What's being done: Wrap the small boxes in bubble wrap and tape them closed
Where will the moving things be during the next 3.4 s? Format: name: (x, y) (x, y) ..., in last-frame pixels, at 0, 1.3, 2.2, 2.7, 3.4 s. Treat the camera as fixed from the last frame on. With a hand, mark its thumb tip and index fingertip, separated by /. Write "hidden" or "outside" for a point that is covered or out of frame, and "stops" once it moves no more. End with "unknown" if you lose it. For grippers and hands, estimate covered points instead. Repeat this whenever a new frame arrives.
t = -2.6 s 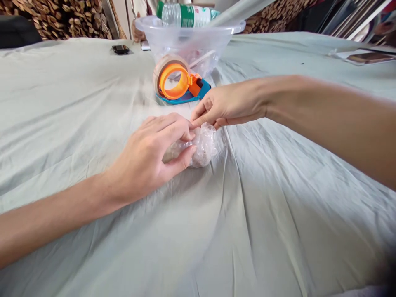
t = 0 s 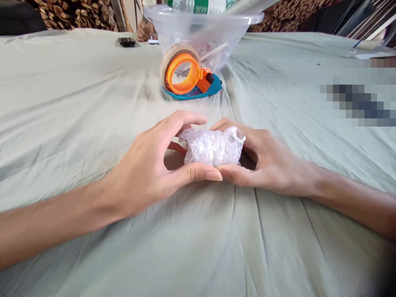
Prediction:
clear bubble wrap sheet: (213, 147) (210, 142) (210, 142) (208, 147) (214, 162)
left hand: (218, 163)/(209, 128) (208, 171)/(221, 105) (199, 162)/(227, 104) (202, 167)/(216, 109) (201, 170)/(262, 126)
right hand: (203, 172)/(217, 153) (252, 152)/(231, 107) (235, 161)/(229, 99) (213, 189)/(206, 118) (241, 144)/(231, 148)

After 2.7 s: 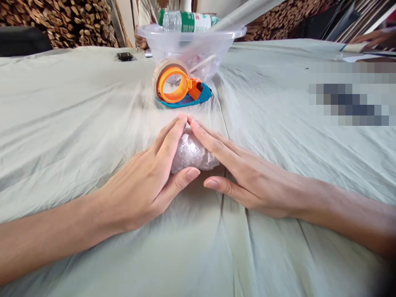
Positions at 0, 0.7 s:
clear bubble wrap sheet: (194, 152) (196, 166)
left hand: (190, 172)/(199, 117) (188, 174)/(230, 132)
right hand: (201, 192)/(187, 125) (222, 149)/(210, 152)

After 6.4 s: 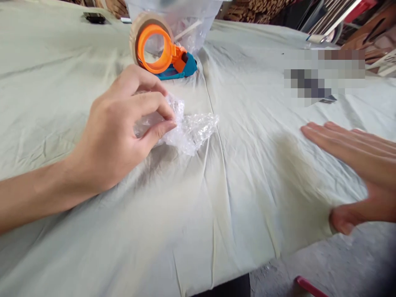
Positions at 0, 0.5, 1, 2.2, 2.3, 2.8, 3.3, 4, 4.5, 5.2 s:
clear bubble wrap sheet: (178, 128) (176, 123) (184, 141) (163, 132) (165, 134) (166, 143) (170, 136) stops
small white box with red label: hidden hidden hidden (153, 96) (153, 96) (172, 80) (193, 113) (179, 115) (187, 117) (189, 113)
left hand: (173, 119)/(172, 123) (175, 116)/(175, 116) unknown

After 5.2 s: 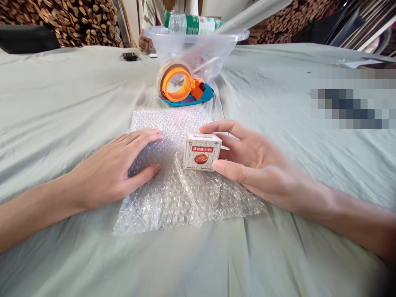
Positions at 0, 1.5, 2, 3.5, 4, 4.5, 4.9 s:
small white box with red label: (202, 152) (226, 113) (228, 115) (193, 109) (179, 136) (179, 131) (181, 132)
left hand: (160, 167)/(163, 142) (157, 161)/(163, 137) (159, 165)/(163, 140) (163, 165)/(161, 136) (163, 168)/(160, 135) (146, 149)/(146, 124) (138, 143)/(146, 126)
right hand: (205, 162)/(201, 135) (226, 120)/(231, 103) (225, 124)/(219, 93) (187, 153)/(174, 121) (184, 144)/(173, 120) (194, 131)/(182, 108) (186, 143)/(180, 120)

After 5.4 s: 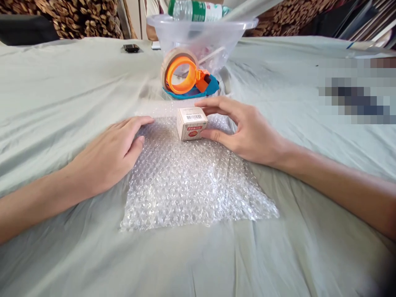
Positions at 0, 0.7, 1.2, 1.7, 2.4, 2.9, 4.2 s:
clear bubble wrap sheet: (192, 160) (191, 162) (191, 156) (188, 162) (181, 156) (190, 162) (214, 156)
left hand: (144, 137)/(151, 124) (149, 134)/(151, 117) (160, 138)/(164, 108) (165, 132)/(165, 104) (184, 112)/(192, 97) (199, 133)/(201, 116) (198, 149)/(222, 128)
right hand: (197, 136)/(189, 111) (215, 126)/(220, 113) (215, 126)/(216, 115) (213, 102)/(223, 94) (202, 121)/(196, 116) (200, 132)/(192, 133) (221, 108)/(219, 108)

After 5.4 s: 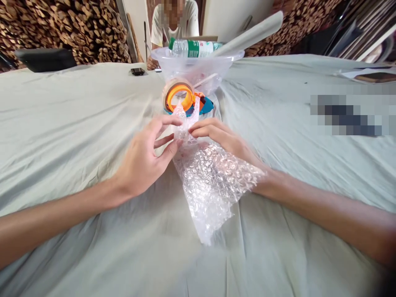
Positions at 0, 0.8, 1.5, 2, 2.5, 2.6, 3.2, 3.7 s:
clear bubble wrap sheet: (204, 165) (206, 167) (205, 166) (205, 167) (205, 174) (203, 179) (204, 177) (210, 156)
left hand: (182, 137)/(187, 125) (182, 134)/(187, 134) (181, 135)/(169, 112) (191, 136)/(192, 126) (185, 137)/(191, 139) (185, 137)/(189, 142) (176, 155)/(193, 145) (188, 163)/(187, 157)
right hand: (197, 146)/(188, 142) (191, 146)/(181, 139) (187, 127)/(199, 145) (189, 131)/(185, 136) (192, 131)/(193, 130) (195, 130)/(194, 134) (203, 155)/(185, 141) (197, 147)/(201, 149)

